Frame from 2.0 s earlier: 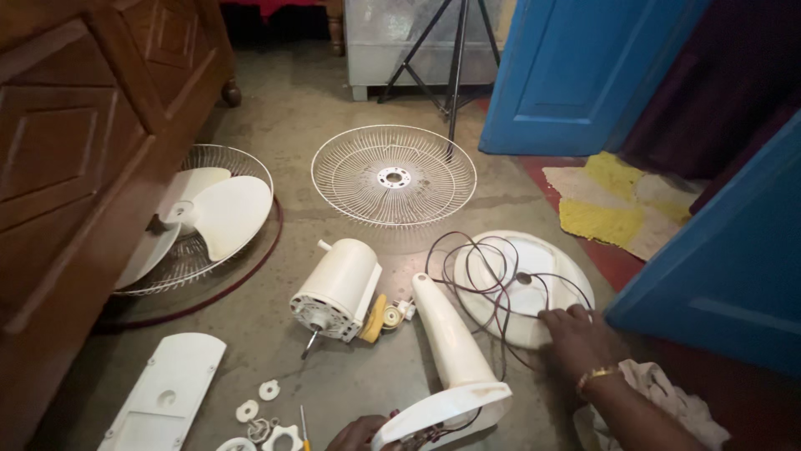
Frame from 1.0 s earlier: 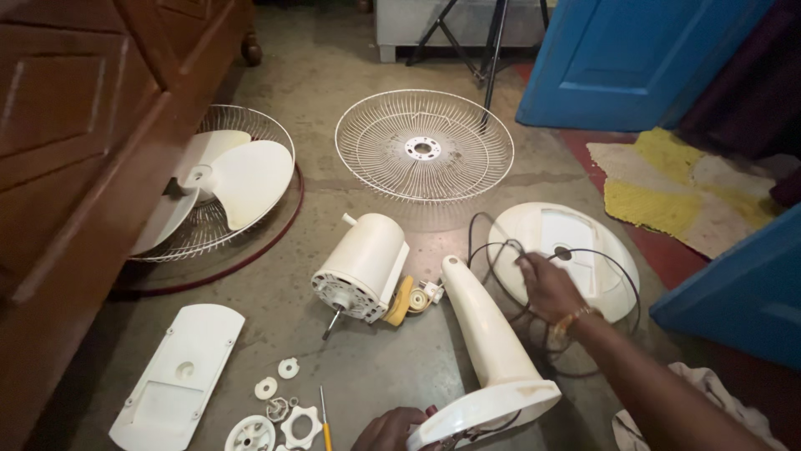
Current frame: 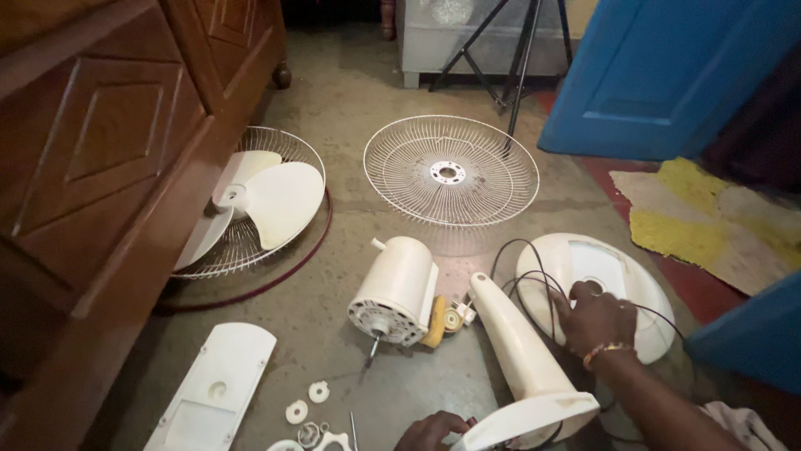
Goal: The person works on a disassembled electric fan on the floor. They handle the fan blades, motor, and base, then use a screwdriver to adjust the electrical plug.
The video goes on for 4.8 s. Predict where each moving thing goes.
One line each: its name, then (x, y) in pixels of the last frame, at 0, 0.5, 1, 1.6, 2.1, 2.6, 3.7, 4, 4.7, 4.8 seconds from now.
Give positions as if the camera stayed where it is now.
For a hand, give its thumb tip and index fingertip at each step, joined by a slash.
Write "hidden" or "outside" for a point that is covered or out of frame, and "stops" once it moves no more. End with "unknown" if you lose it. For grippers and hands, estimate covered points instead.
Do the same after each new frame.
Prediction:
white wire fan grille with open hub: (448, 173) (448, 173) (461, 187) stops
wire fan grille with red rim: (238, 207) (238, 207) (238, 207) (238, 207) (238, 207) (236, 205) (278, 227) stops
white three-blade fan propeller: (233, 197) (233, 197) (233, 197) (233, 197) (233, 197) (233, 197) (281, 219) (283, 219) (281, 224) (276, 218)
left hand: (474, 440)/(464, 429) (425, 396)/(395, 349) (348, 339)/(308, 305) (360, 351)/(326, 319) (294, 262)/(273, 236) (282, 262)/(284, 260) (353, 284)/(356, 284) (360, 282)/(362, 283) (279, 288)/(269, 270) (273, 280)/(267, 271)
right hand: (553, 295)/(574, 303) (461, 240)/(461, 219) (490, 249)/(498, 252) (455, 366)/(473, 338) (414, 402)/(466, 329) (427, 368)/(461, 321) (414, 393)/(461, 334) (414, 397)/(462, 337) (430, 369)/(461, 335) (418, 386)/(460, 344)

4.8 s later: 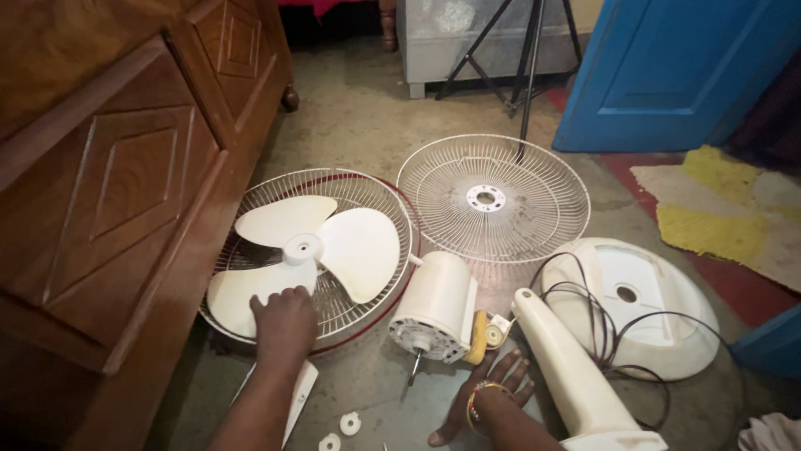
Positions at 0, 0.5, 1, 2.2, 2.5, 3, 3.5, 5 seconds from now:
white three-blade fan propeller: (303, 248) (353, 227) (404, 208) (385, 200) stops
left hand: (307, 312)/(300, 303) (325, 274)/(335, 254) (413, 255)/(413, 240) (415, 249)/(414, 237) (421, 251)/(413, 237) (399, 280)/(390, 267) (355, 384)/(334, 355) outside
right hand: (460, 406)/(497, 358) (480, 385)/(496, 356) (484, 370)/(499, 347) (485, 375)/(499, 349) (485, 377)/(502, 349) (480, 371)/(503, 340) (449, 425)/(503, 343) outside/(664, 417)

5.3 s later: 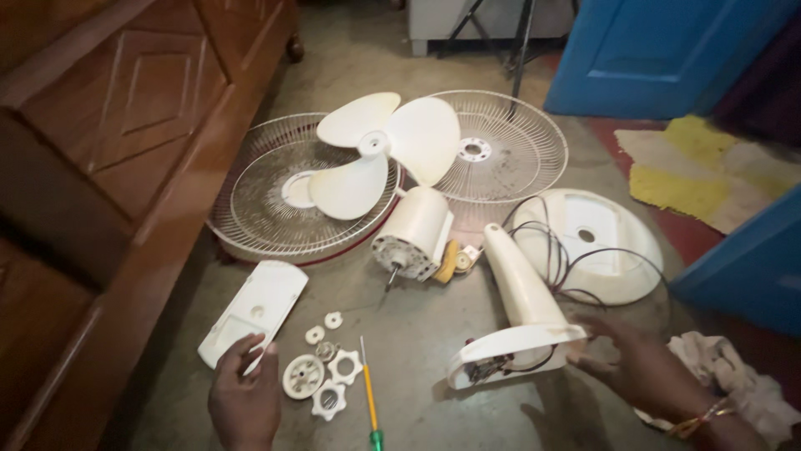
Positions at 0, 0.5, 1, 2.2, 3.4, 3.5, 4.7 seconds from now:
left hand: (272, 350)/(259, 341) (259, 351)/(244, 346) (276, 360)/(264, 353) (283, 359)/(271, 353) (284, 362)/(276, 358) (283, 361)/(275, 357) (291, 362)/(283, 356)

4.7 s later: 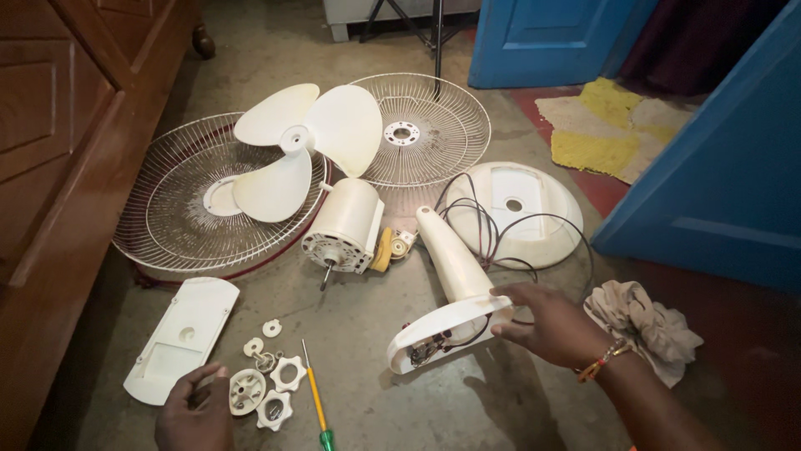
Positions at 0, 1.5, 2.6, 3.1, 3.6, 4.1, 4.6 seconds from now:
left hand: (227, 375)/(218, 370) (225, 369)/(217, 366) (226, 369)/(219, 365) (227, 369)/(220, 368) (243, 376)/(237, 373) (342, 343)/(336, 335) (474, 268)/(454, 288)
right hand: (496, 331)/(492, 290) (493, 332)/(494, 293) (492, 334)/(492, 295) (494, 334)/(491, 292) (484, 300)/(497, 283) (469, 302)/(486, 275) (467, 313)/(483, 287)

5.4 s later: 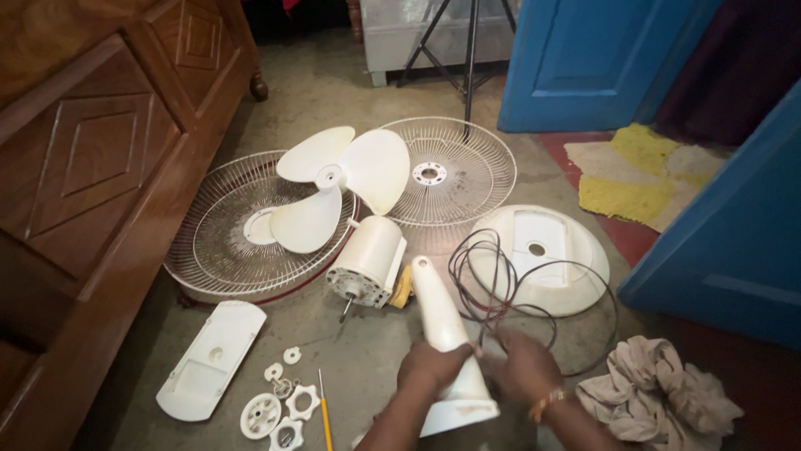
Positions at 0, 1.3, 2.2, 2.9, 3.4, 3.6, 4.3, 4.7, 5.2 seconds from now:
black power cord: (501, 294) (516, 294) (483, 319) (478, 310) (474, 298) (474, 297) (469, 302) (476, 303) (461, 293)
white electrical plug: hidden (435, 280) (341, 312) (326, 331) (342, 323) (341, 334) (349, 360) (345, 361) (335, 343)
yellow screwdriver shaft: (325, 416) (325, 416) (352, 443) (389, 354) (398, 353) (403, 352) (376, 352) (372, 356) (360, 313)
green screwdriver handle: hidden hidden hidden (442, 388) (450, 378) (460, 379) (405, 397) (421, 373) (447, 337)
left hand: (472, 351)/(435, 358) (443, 284)/(452, 284) (331, 320)/(343, 300) (318, 343)/(325, 328) (334, 333)/(331, 326) (337, 336)/(331, 329) (356, 338)/(369, 336) (352, 340)/(362, 341) (356, 321)/(356, 316)
right hand: (483, 353)/(494, 338) (481, 334)/(476, 326) (368, 448)/(378, 438) (440, 389)/(441, 366) (446, 385)/(449, 363) (456, 385)/(457, 367) (420, 386)/(404, 402) (407, 393)/(414, 402) (445, 341)/(444, 322)

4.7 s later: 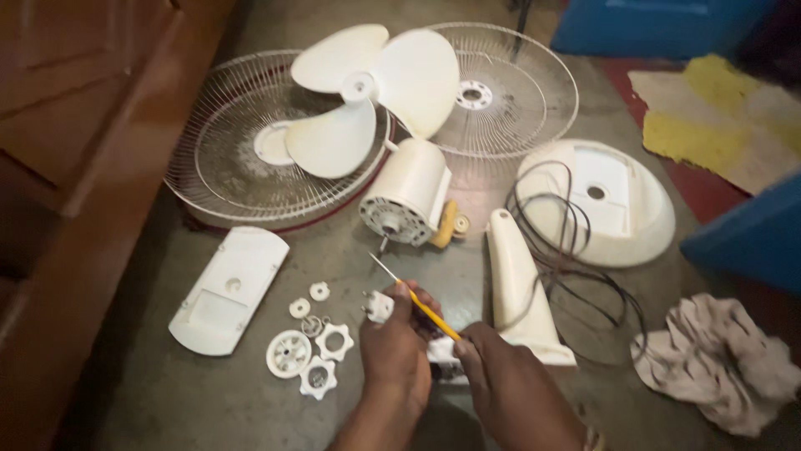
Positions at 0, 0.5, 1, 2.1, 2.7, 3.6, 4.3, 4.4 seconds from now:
white electrical plug: (379, 307) (379, 290) (426, 332) (445, 349) (421, 323) (405, 306) (414, 306) (409, 298)
yellow screwdriver shaft: (423, 307) (421, 260) (464, 301) (475, 314) (461, 322) (432, 293) (433, 292) (440, 285)
green screwdriver handle: (513, 340) (567, 302) (551, 299) (537, 316) (529, 332) (530, 333) (516, 343) (526, 336)
left hand: (399, 288)/(409, 289) (420, 269)/(418, 262) (439, 318)/(448, 299) (454, 333)/(464, 313) (440, 309)/(441, 289) (445, 293)/(447, 293) (455, 294)/(456, 301) (432, 283)/(438, 288)
right hand: (467, 353)/(470, 361) (534, 302)/(531, 278) (542, 317)/(541, 288) (528, 332)/(525, 306) (508, 341)/(510, 316) (506, 337)/(507, 316) (491, 342)/(495, 321) (496, 335)/(500, 318)

